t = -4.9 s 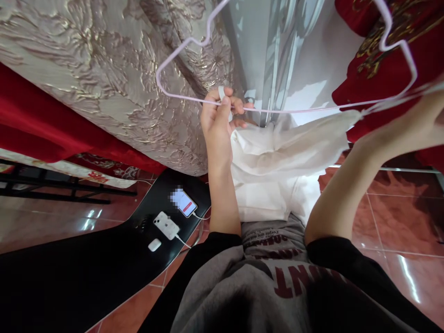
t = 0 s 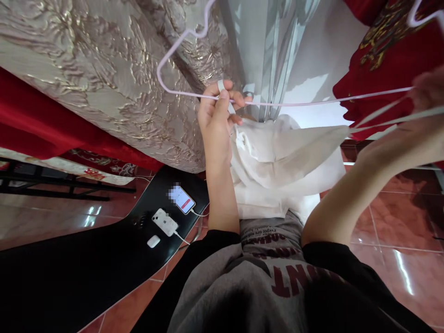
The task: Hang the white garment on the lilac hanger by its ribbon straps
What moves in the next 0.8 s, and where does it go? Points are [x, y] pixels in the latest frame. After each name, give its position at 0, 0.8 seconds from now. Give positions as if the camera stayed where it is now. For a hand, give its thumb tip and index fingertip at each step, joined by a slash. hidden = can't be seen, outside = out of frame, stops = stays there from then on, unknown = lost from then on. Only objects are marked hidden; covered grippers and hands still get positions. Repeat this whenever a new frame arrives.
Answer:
lilac plastic hanger: [302, 57] [289, 55]
white garment with ribbon straps: [281, 165] [262, 159]
left hand: [224, 90]/[229, 86] [135, 79]/[135, 35]
right hand: outside/[429, 88] [352, 84]/[307, 99]

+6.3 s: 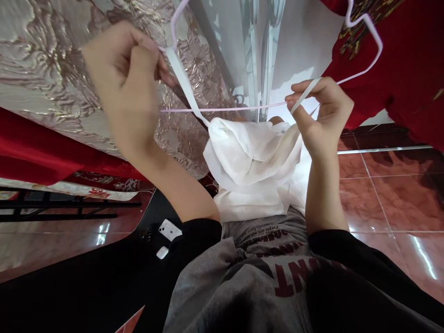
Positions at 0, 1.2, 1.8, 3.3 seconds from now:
lilac plastic hanger: [264, 61] [285, 51] [277, 59] [272, 57]
white garment with ribbon straps: [255, 165] [264, 164] [258, 162] [270, 165]
right hand: [289, 105]/[291, 97] [276, 96]/[271, 80] [267, 112]/[260, 106] [416, 78]/[391, 79]

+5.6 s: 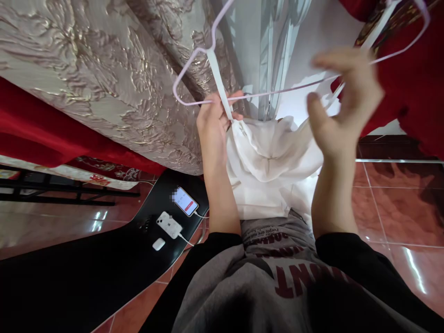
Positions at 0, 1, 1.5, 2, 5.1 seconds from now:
lilac plastic hanger: [298, 48] [299, 55] [295, 55] [298, 57] [302, 55]
left hand: [211, 97]/[227, 101] [197, 98]/[204, 93] [194, 96]/[199, 93] [198, 99]/[200, 91] [198, 104]/[219, 119]

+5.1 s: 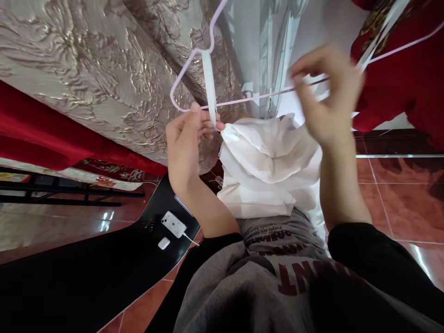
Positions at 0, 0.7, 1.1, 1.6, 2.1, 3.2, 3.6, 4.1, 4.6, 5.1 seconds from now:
lilac plastic hanger: [302, 48] [308, 48] [280, 48] [285, 49] [289, 48] [289, 47] [278, 53] [283, 50] [294, 48] [294, 51]
white garment with ribbon straps: [271, 165] [263, 163] [271, 161] [274, 164] [280, 161] [262, 162] [264, 165] [277, 161] [273, 162] [263, 167]
left hand: [197, 103]/[218, 118] [139, 105]/[143, 87] [221, 92]/[230, 93] [220, 95]/[225, 94] [223, 93]/[227, 96] unknown

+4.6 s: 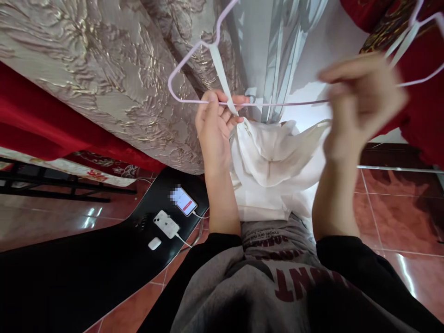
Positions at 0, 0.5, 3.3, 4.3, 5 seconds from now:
white garment with ribbon straps: [276, 166] [268, 170] [266, 167] [273, 167] [271, 167]
left hand: [215, 89]/[225, 102] [219, 99]/[243, 112] [155, 46]/[161, 55] [228, 99]/[233, 98] [159, 97]/[156, 77]
right hand: [310, 95]/[295, 91] [287, 121]/[279, 112] [305, 109]/[302, 104] [341, 84]/[358, 57] [294, 121]/[290, 105]

